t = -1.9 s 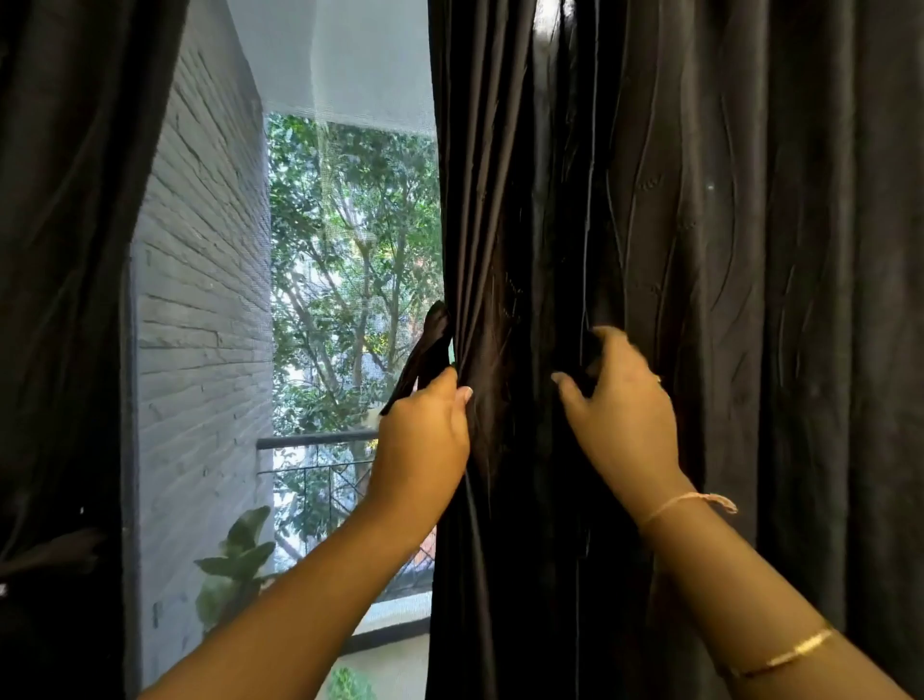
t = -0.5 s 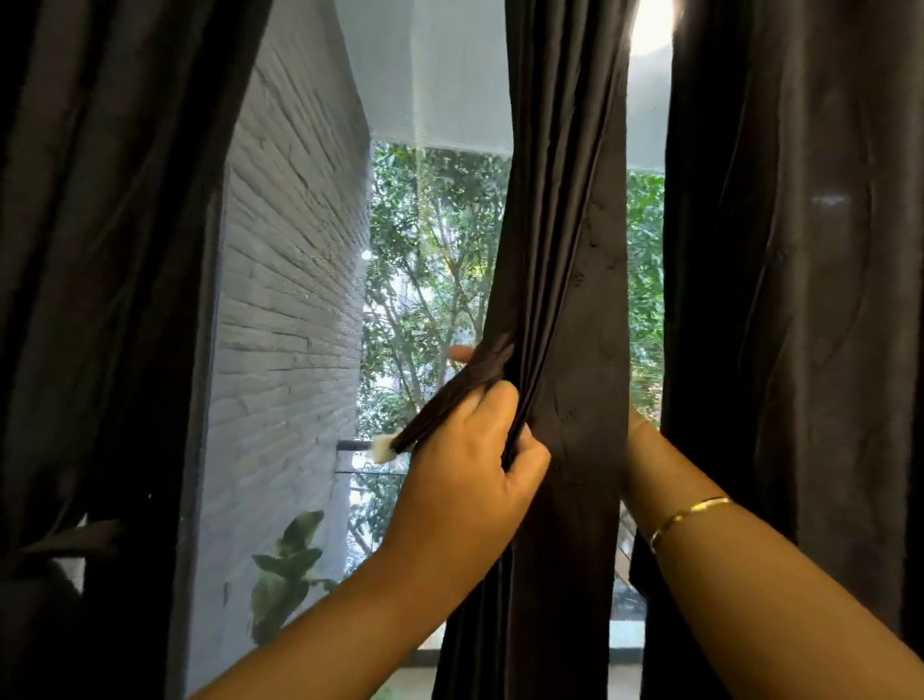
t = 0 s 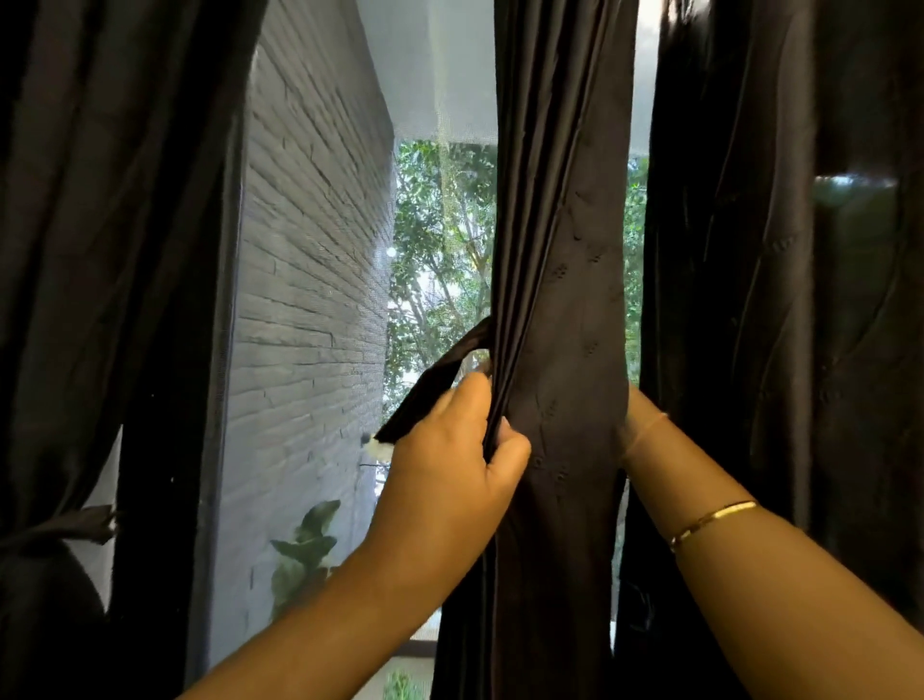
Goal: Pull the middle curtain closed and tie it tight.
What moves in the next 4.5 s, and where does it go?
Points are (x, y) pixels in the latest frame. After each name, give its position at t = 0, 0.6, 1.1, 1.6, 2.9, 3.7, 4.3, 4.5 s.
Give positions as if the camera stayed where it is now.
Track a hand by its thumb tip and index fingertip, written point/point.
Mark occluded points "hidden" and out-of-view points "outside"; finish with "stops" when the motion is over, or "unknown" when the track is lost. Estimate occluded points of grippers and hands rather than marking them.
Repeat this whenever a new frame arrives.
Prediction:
dark brown curtain panel: (556, 332) (566, 342) (603, 344) (550, 348) (576, 331) (570, 313) (546, 295) (547, 304)
brown tieback strap with white ends: (437, 378) (424, 363) (458, 363) (486, 366) (601, 361) (584, 404) (560, 328) (555, 344)
left hand: (507, 418)/(495, 447) (492, 411)/(478, 428) (515, 417)/(504, 431) (518, 423)/(507, 422) (578, 359)/(612, 404) (633, 431)/(643, 418) (572, 349)/(542, 343) (541, 345)/(531, 353)
right hand: (570, 373)/(553, 361) (606, 351)/(591, 366) (695, 269)/(739, 284) (528, 316)/(581, 386) (616, 335)/(621, 300) (548, 344)/(577, 368) (568, 336)/(565, 327) (558, 354)/(575, 345)

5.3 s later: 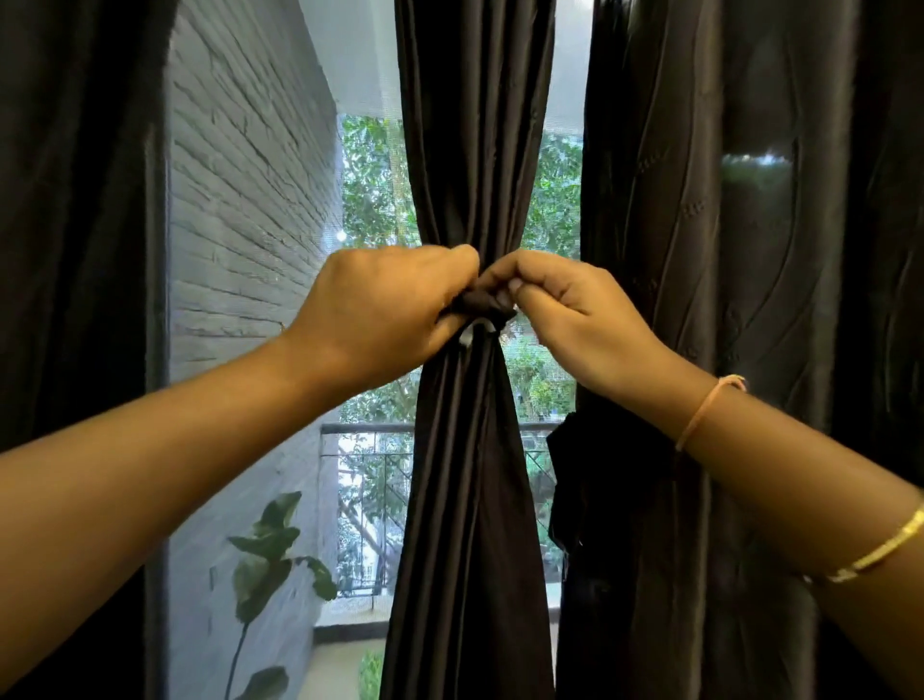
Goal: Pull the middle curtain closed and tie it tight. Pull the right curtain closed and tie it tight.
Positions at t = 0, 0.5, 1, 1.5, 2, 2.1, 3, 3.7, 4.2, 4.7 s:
dark brown curtain panel: (474, 339) (482, 335) (461, 328) (450, 320) (429, 255) (467, 272) stops
dark brown curtain panel: (736, 332) (736, 332) (736, 332) (736, 332) (736, 332) (736, 332) (882, 223) (819, 306) (785, 330) (734, 350)
brown tieback strap with white ends: (479, 307) (485, 306) (465, 311) (452, 323) (374, 334) hidden hidden (436, 322) stops
left hand: (466, 301)/(442, 291) (477, 307)/(463, 251) (397, 270)/(406, 244) (376, 324)/(391, 295) (497, 277)/(530, 254) (521, 251)/(537, 246) (791, 147)/(670, 185) (641, 398)/(624, 330) (625, 430)/(638, 356) (555, 444)/(567, 369)
right hand: (513, 284)/(475, 294) (494, 284)/(515, 271) (527, 288)/(543, 320) (520, 307)/(532, 334) (463, 335)/(448, 333) (498, 319)/(482, 326) (781, 173)/(787, 144) (700, 344)/(716, 350) (636, 422)/(639, 422) (571, 438)/(594, 443)

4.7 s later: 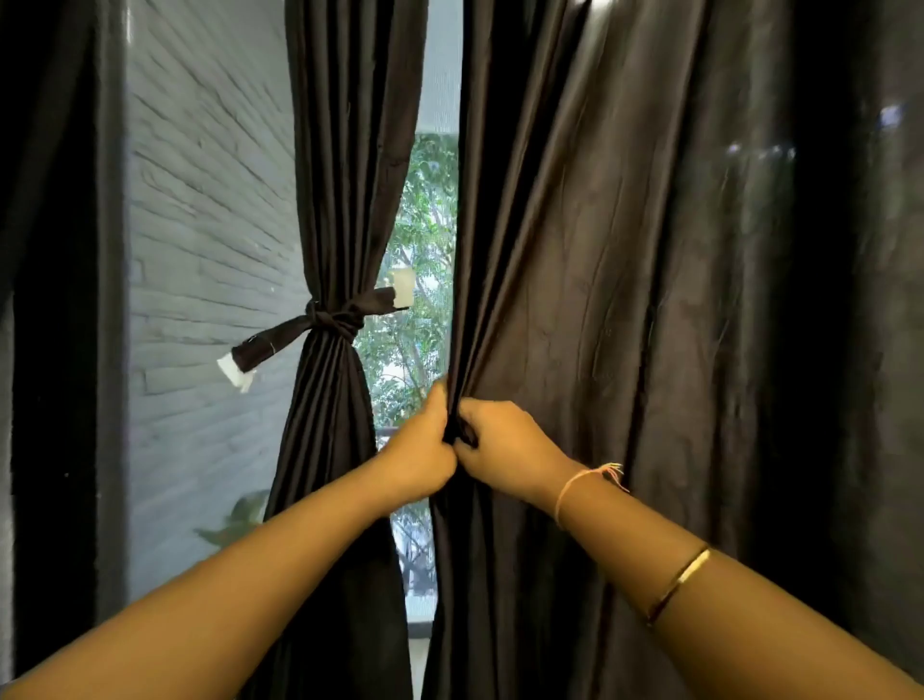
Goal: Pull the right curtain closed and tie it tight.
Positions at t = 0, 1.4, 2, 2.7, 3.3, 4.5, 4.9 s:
dark brown curtain panel: (585, 346) (765, 21) outside outside outside (867, 142) (872, 197)
left hand: (441, 440)/(461, 368) (601, 134)/(586, 104) (524, 46)/outside (574, 83)/(597, 26) (885, 65)/(882, 39) (727, 181)/(711, 178) (745, 195)/(728, 212)
right hand: (459, 434)/(470, 438) (743, 115)/(739, 68) (700, 61)/outside outside (889, 0)/(888, 20) (737, 171)/(744, 158) (760, 158)/(768, 171)

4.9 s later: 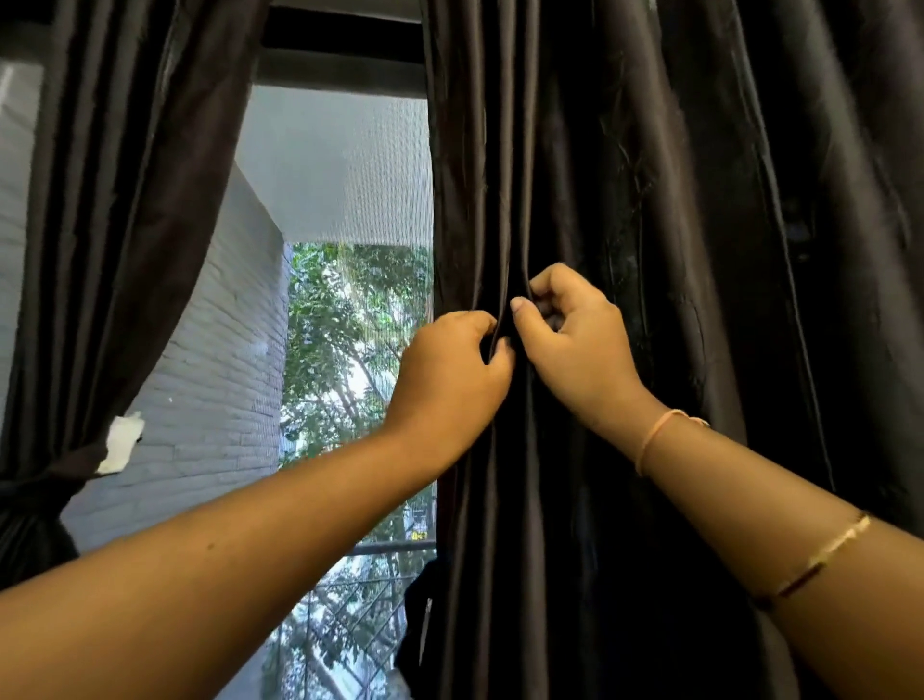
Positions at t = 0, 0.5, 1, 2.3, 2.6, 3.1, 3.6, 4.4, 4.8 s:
dark brown curtain panel: (563, 346) (574, 402) (581, 457) (592, 554) (596, 526) (604, 371) (578, 350) (475, 263) (431, 274)
left hand: (504, 330)/(496, 345) (504, 423)/(519, 396) (495, 550)/(484, 463) (527, 666)/(507, 607) (531, 607)/(513, 643) (549, 592)/(572, 462) (558, 447)/(556, 398) (400, 377)/(413, 346) (375, 372)/(390, 334)
right hand: (512, 294)/(522, 307) (505, 370)/(534, 389) (499, 513)/(539, 542) (552, 688)/(530, 672) (582, 586)/(544, 581) (667, 339)/(685, 250) (632, 383)/(680, 403) (437, 351)/(428, 312) (389, 347)/(378, 328)

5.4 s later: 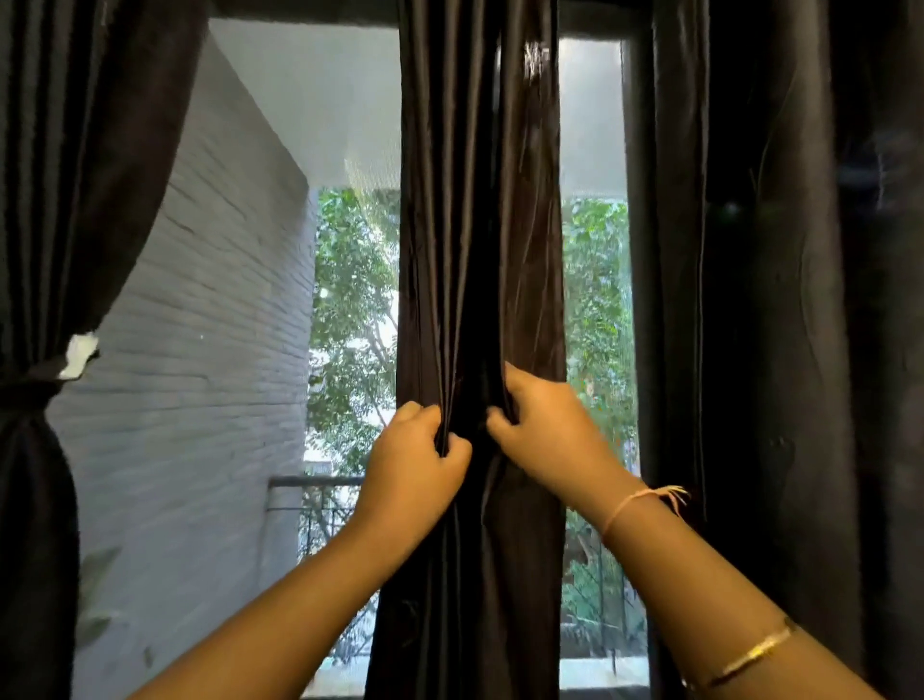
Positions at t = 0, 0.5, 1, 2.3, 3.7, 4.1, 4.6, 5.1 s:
dark brown curtain panel: (479, 354) (454, 391) (466, 417) (443, 435) (442, 449) (436, 453) (445, 458) (441, 467)
brown tieback strap with white ends: (326, 535) (326, 535) (326, 535) (326, 535) (326, 535) (326, 535) (326, 535) (374, 511)
left hand: (452, 426)/(446, 437) (428, 466)/(433, 460) (437, 473)/(443, 444) (428, 476)/(447, 474) (417, 481)/(436, 490) (420, 490)/(424, 467) (428, 506)/(416, 482) (407, 495)/(395, 506)
right hand: (487, 401)/(472, 341) (433, 471)/(434, 383) (438, 450)/(437, 418) (429, 453)/(434, 448) (447, 455)/(451, 467) (425, 478)/(425, 458) (437, 456)/(470, 501) (433, 455)/(472, 497)

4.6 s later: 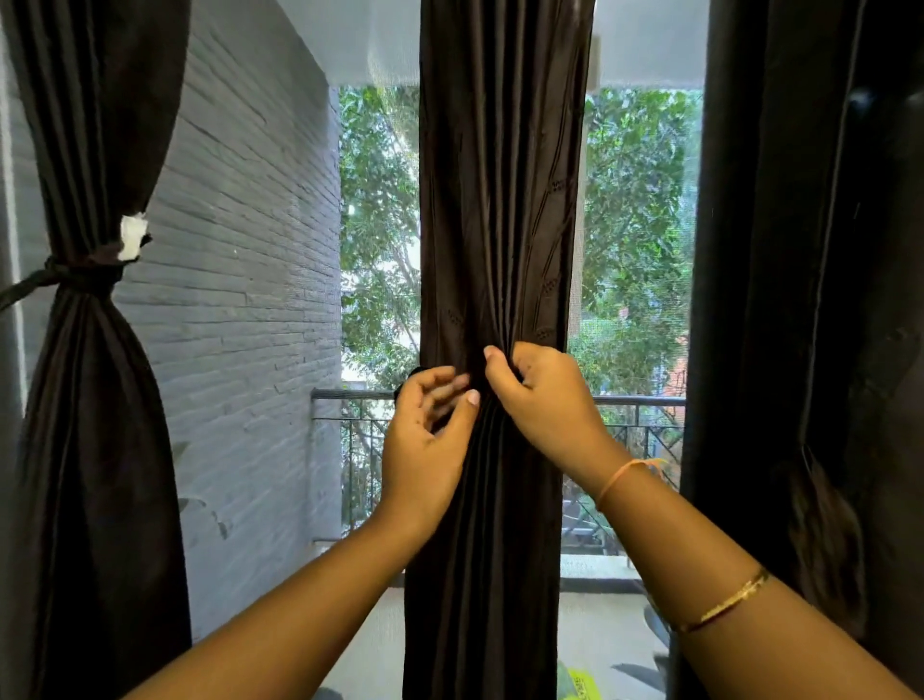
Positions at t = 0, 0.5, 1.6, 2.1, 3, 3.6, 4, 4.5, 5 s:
dark brown curtain panel: (494, 346) (488, 357) (482, 347) (480, 341) (485, 361) (464, 365) (470, 374) stops
brown tieback strap with white ends: (409, 380) (427, 388) hidden hidden (569, 439) (460, 418) (451, 436) (462, 419) (465, 435)
left hand: (476, 394)/(464, 370) (453, 386)/(441, 396) (456, 412)/(458, 367) (445, 410)/(450, 365) (465, 400)/(452, 372) (458, 410)/(444, 411) (440, 394)/(456, 421) (460, 407)/(490, 435) (469, 393)/(481, 416)
right hand: (484, 346)/(521, 388) (481, 345)/(522, 384) (552, 323)/(536, 311) (473, 414)/(455, 408) (537, 384)/(515, 403) (471, 395)/(446, 390) (471, 405)/(483, 396) (439, 459)/(477, 469) (477, 442)/(471, 453)

